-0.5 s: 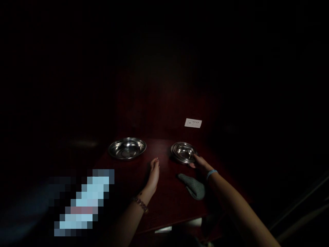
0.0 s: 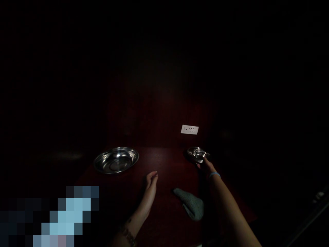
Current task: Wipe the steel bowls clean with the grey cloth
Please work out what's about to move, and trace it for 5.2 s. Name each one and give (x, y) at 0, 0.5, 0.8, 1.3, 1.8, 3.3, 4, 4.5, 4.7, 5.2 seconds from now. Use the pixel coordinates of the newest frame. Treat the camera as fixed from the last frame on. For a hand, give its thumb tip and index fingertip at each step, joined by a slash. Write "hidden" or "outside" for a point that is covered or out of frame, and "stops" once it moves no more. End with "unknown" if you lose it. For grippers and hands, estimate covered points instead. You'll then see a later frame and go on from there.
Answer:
wide steel bowl: (116, 160) (116, 160) (116, 160) (116, 160) (123, 158) (124, 167) stops
left hand: (155, 175)/(155, 173) (158, 178)/(161, 177) (155, 171)/(158, 170) (130, 171)/(124, 174) (128, 172)/(123, 174) (125, 189)/(123, 188) (127, 188)/(127, 188) unknown
right hand: (203, 156)/(202, 159) (201, 162)/(199, 165) (197, 178)/(194, 177) (197, 180)/(193, 179) (197, 180)/(192, 179) (130, 178)/(133, 181) (128, 184)/(128, 183) (127, 182)/(128, 183) stops

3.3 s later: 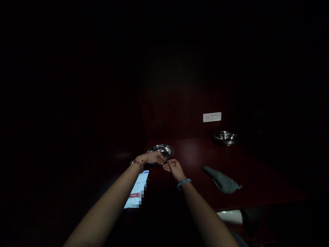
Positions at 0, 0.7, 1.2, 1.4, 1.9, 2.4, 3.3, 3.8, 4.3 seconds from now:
wide steel bowl: (161, 152) (161, 152) (161, 152) (161, 152) (162, 152) (160, 143) (163, 135) (193, 154) hidden
right hand: (166, 159)/(169, 162) (166, 163)/(166, 163) (165, 162)/(166, 163) (165, 161)/(166, 163) (165, 161)/(167, 163) (165, 161)/(167, 163) (167, 158)/(162, 161) (217, 157)/(206, 155) unknown

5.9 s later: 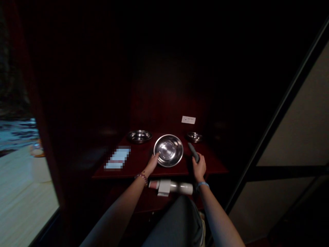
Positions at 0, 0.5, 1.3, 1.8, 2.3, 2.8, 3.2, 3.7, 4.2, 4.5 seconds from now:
grey cloth: (194, 153) (170, 145) (170, 146) (174, 146) (175, 146) (175, 146) (176, 145) (176, 144) (172, 145) (171, 143)
left hand: (161, 152)/(161, 153) (161, 152)/(162, 153) (162, 150)/(163, 150) (168, 157)/(165, 149) (167, 159)/(167, 152) (167, 159)/(167, 152) stops
right hand: (195, 158)/(196, 153) (173, 154)/(170, 147) (169, 162)/(168, 147) (169, 158)/(174, 146) stops

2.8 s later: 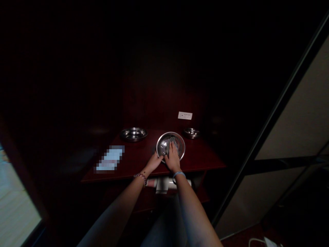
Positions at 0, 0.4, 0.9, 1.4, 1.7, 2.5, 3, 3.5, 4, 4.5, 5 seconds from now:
grey cloth: (172, 143) (172, 143) (170, 145) (170, 147) (170, 145) (167, 144) (163, 158) (163, 156) (173, 156) (175, 158) (161, 159)
left hand: (163, 157)/(164, 150) (163, 156)/(163, 149) (161, 157)/(160, 150) (161, 158)/(161, 150) (161, 157)/(161, 150) (160, 158)/(160, 150) (158, 157)/(159, 150) (159, 156)/(158, 149) (158, 155)/(158, 150) stops
right hand: (167, 156)/(171, 144) (166, 156)/(170, 143) (164, 155)/(168, 143) (165, 156)/(170, 144) (165, 156)/(169, 144) (165, 157)/(166, 145) (166, 158)/(158, 155) (167, 157)/(163, 156) (177, 159)/(171, 157) (168, 162)/(166, 161) (166, 164)/(161, 159)

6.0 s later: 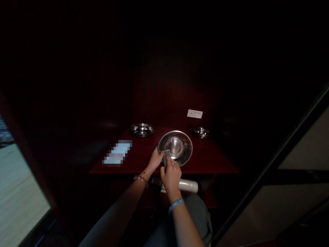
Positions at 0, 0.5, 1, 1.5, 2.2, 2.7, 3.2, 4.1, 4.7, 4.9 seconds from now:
wide steel bowl: (175, 148) (175, 148) (176, 149) (176, 151) (176, 150) (175, 149) (172, 142) (173, 141) (175, 143) (172, 142)
grey cloth: (167, 156) (191, 147) (175, 144) (179, 142) (171, 161) (198, 152) (193, 147) (181, 160) (180, 164) (182, 161)
left hand: (164, 151)/(164, 145) (164, 150)/(165, 145) (166, 148)/(166, 147) (164, 145)/(167, 146) (163, 145)/(166, 149) (162, 146)/(165, 147) (158, 143)/(162, 145) (165, 149)/(165, 145) (167, 149)/(167, 146) (164, 148)/(164, 143)
right hand: (166, 166)/(166, 156) (189, 152)/(190, 144) (175, 153)/(174, 144) (180, 150)/(172, 144) (174, 166)/(170, 162) (208, 155)/(204, 148) (193, 149)/(194, 143) (187, 148)/(180, 145) (187, 148)/(180, 144) (189, 149)/(181, 145)

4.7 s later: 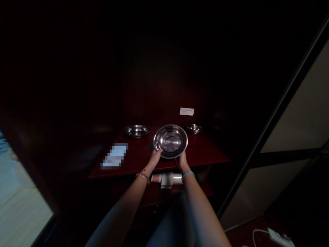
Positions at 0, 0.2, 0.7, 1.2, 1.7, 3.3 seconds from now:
wide steel bowl: (171, 141) (167, 141) (164, 137) (161, 137) (163, 137) (175, 136)
grey cloth: (177, 161) (179, 158) (180, 146) (175, 149) stops
left hand: (163, 148)/(164, 145) (161, 147)/(160, 142) (157, 145)/(154, 139) (155, 146)/(150, 140) (156, 145)/(153, 140) (170, 148)/(171, 145)
right hand: (182, 144)/(176, 142) (185, 145)/(176, 142) (177, 146)/(180, 143) (183, 145)/(177, 145) (181, 146)/(178, 145) (174, 145)/(175, 143)

